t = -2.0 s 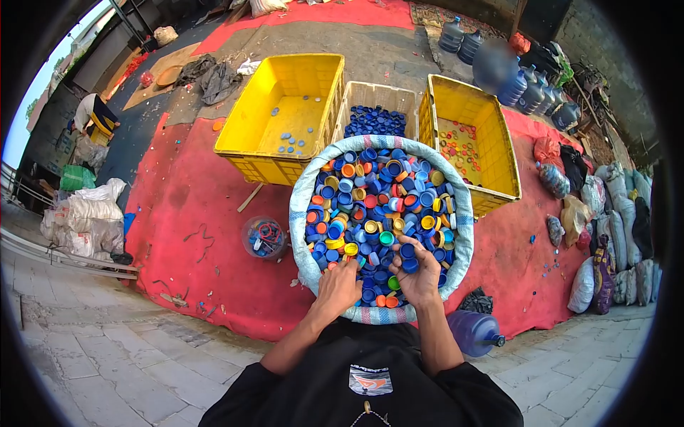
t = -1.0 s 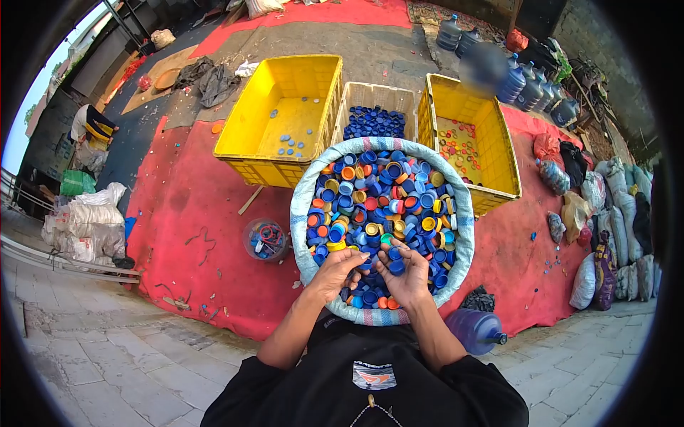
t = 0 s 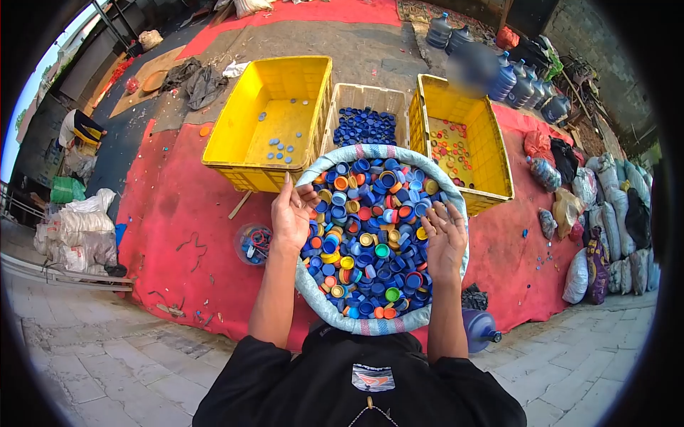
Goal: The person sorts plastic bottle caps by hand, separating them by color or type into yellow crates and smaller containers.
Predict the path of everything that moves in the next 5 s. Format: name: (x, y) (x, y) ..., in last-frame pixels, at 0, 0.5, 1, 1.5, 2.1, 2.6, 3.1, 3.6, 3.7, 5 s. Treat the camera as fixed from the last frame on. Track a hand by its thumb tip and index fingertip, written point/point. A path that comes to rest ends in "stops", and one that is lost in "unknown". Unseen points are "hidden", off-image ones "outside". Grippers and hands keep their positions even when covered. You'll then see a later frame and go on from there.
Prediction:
bunch of light blue bottle caps: hidden hidden hidden (446, 270) (444, 263) (444, 268) (445, 272) (445, 276) (441, 286) hidden
bunch of light blue bottle caps: hidden hidden hidden hidden (384, 219) (344, 259) hidden hidden hidden hidden
left hand: (283, 179)/(293, 202) (323, 262)/(325, 262) (355, 260)/(352, 255) (387, 225)/(388, 199) (389, 225)/(381, 207) (340, 234)/(346, 246) (375, 228)/(368, 232) (416, 207)/(417, 193) (415, 206)/(415, 195) (227, 170)/(258, 176)
right hand: (445, 219)/(447, 204) (412, 263)/(417, 251) (402, 246)/(413, 226) (457, 271)/(449, 257) (446, 242)/(444, 235) (418, 222)/(428, 197) (429, 220)/(432, 204) (447, 268)/(439, 256) (444, 279)/(434, 267) (325, 176)/(329, 164)

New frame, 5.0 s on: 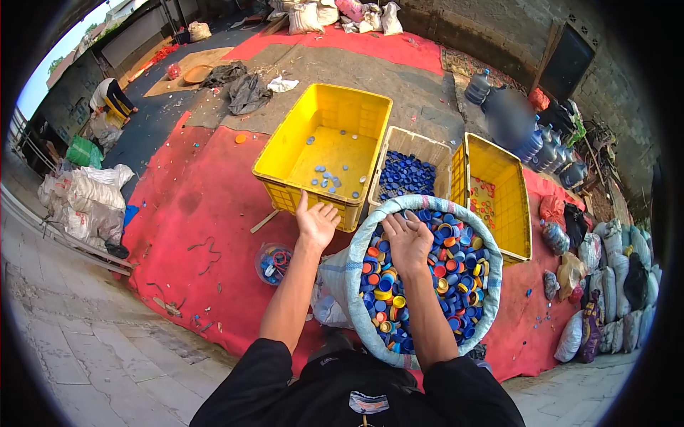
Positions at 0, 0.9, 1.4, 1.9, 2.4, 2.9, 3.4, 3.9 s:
bunch of red-orange bottle caps: hidden hidden (443, 269) (395, 299) (386, 276) (378, 255) (371, 267) (363, 281)
bunch of red-orange bottle caps: hidden hidden hidden hidden hidden (441, 292) (445, 318) hidden
left hand: (301, 191)/(323, 203) (436, 279)/(435, 264) (443, 273)/(445, 261) (393, 291)/(397, 287) (382, 294)/(376, 294) (382, 258)/(375, 247) (379, 253)/(375, 244) (366, 262)/(370, 264)
right hand: (410, 222)/(405, 210) (464, 323)/(471, 313) (462, 325)/(467, 315) (444, 289)/(449, 275) (423, 265)/(421, 252) (439, 293)/(437, 281) (454, 310)/(447, 310) (409, 315)/(409, 305)

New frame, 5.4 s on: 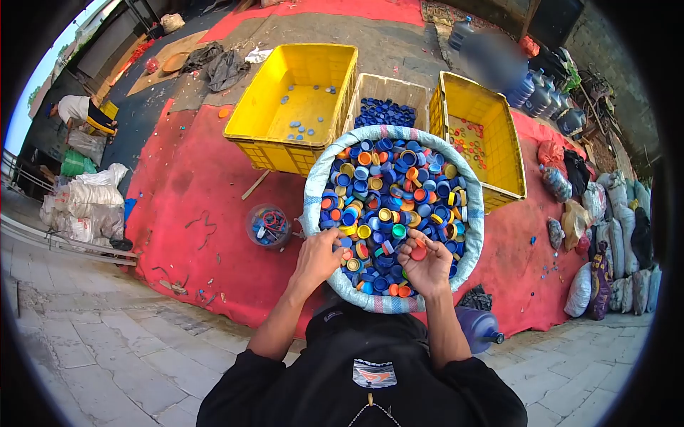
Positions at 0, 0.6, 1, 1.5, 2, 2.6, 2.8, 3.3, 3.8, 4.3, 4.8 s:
bunch of red-orange bottle caps: hidden hidden (364, 235) (457, 208) hidden hidden hidden hidden hidden hidden hidden
bunch of red-orange bottle caps: (418, 252) (422, 257) (429, 251) (491, 233) hidden hidden hidden hidden hidden hidden hidden
bunch of yellow and gold bottle caps: hidden hidden hidden hidden hidden hidden hidden (474, 245) (479, 264) (473, 236) (465, 209)
bunch of yellow and gold bottle caps: hidden hidden hidden hidden hidden hidden hidden hidden (431, 216) (382, 232) (408, 209)
left hand: (345, 249)/(341, 236) (352, 256)/(350, 244) (369, 219)/(375, 219) (461, 193)/(469, 195) (470, 127)/(461, 135) (404, 226)/(401, 223) (400, 233)/(399, 229) (431, 224)/(439, 206) (432, 217)/(433, 210) (384, 216)/(385, 217) (417, 206)/(411, 208)
right hand: (429, 240)/(411, 230) (434, 246)/(415, 237) (440, 241)/(423, 230) (504, 242)/(494, 221) (517, 207)/(516, 198) (460, 238)/(475, 218) (455, 235)/(470, 217) (481, 250)/(485, 239) (483, 251)/(480, 244) (452, 208)/(455, 186) (464, 209)/(470, 197)

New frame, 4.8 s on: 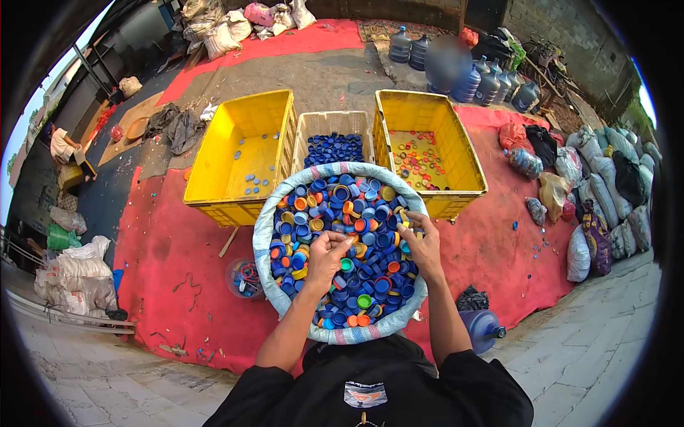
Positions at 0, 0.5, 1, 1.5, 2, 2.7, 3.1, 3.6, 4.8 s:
bunch of yellow and gold bottle caps: (403, 228) (441, 284) (433, 282) (431, 263) (467, 243) hidden hidden hidden hidden
bunch of yellow and gold bottle caps: (344, 243) (364, 217) (382, 194) (385, 242) (433, 216) hidden hidden hidden hidden
left hand: (350, 239)/(345, 242) (389, 194)/(385, 182) (387, 199)/(382, 197) (389, 219)/(397, 225) (437, 206)/(436, 200) (421, 140)/(428, 153) (328, 193)/(348, 208) (273, 262)/(282, 263) (315, 262)/(309, 249)
right hand: (401, 229)/(407, 215) (453, 271)/(441, 268) (445, 270)/(433, 264) (436, 269)/(437, 248) (484, 236)/(468, 231) (468, 185)/(461, 183) (450, 242)/(454, 229) (371, 245)/(371, 227) (373, 243)/(369, 235)

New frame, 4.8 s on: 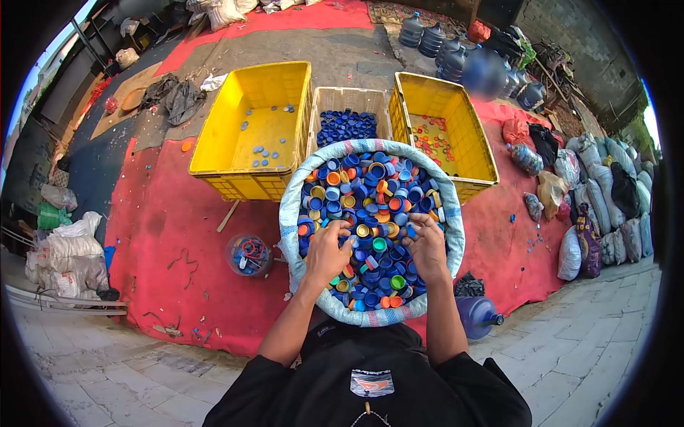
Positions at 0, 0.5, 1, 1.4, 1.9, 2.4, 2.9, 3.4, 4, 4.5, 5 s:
pair of light blue bottle caps: (411, 231) (444, 262) hidden hidden hidden hidden (418, 227) (415, 263) (373, 281) (318, 252) hidden
light blue and green bottle caps: hidden hidden (350, 244) (308, 272) (303, 275) (304, 276) hidden hidden (314, 274) (277, 258) hidden
left hand: (352, 241)/(346, 227) (358, 250)/(355, 230) (358, 246)/(352, 237) (299, 255)/(307, 254) (319, 260)/(317, 262) (322, 263)/(315, 260) (330, 286)/(332, 273) (333, 286)/(332, 267) (303, 262)/(320, 253) (265, 245)/(280, 237) (203, 149)/(238, 154)
right hand: (417, 224)/(412, 216) (450, 251)/(445, 249) (411, 224)/(420, 220) (396, 221)/(413, 218) (396, 222)/(412, 217) (408, 221)/(412, 217) (423, 226)/(414, 225) (427, 251)/(407, 246) (376, 269)/(364, 259) (331, 245)/(312, 234) (295, 139)/(291, 147)

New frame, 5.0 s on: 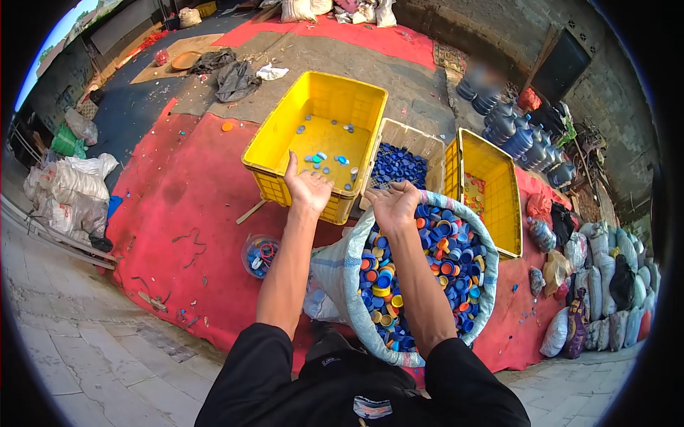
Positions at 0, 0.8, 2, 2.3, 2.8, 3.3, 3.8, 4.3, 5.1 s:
bunch of dark blue bottle caps: hidden hidden hidden (450, 271) (461, 307) (462, 301) (463, 296) (464, 290) (462, 306)
bunch of dark blue bottle caps: hidden hidden hidden hidden hidden (412, 267) (391, 274) (402, 271) (422, 265)
left hand: (291, 151)/(317, 166) (402, 284)/(399, 285) (402, 292)/(399, 290) (410, 279)/(405, 267) (411, 262)/(417, 252) (410, 270)/(414, 263) (407, 277)/(403, 274) (421, 273)/(419, 257) (418, 257)/(429, 255)
right hand: (396, 180)/(378, 181) (465, 313)/(468, 305) (435, 271)/(427, 256) (445, 280)/(450, 265) (464, 304)/(463, 294) (440, 287)/(444, 277) (430, 274)/(435, 262) (473, 290)/(469, 278) (474, 290)/(464, 296)

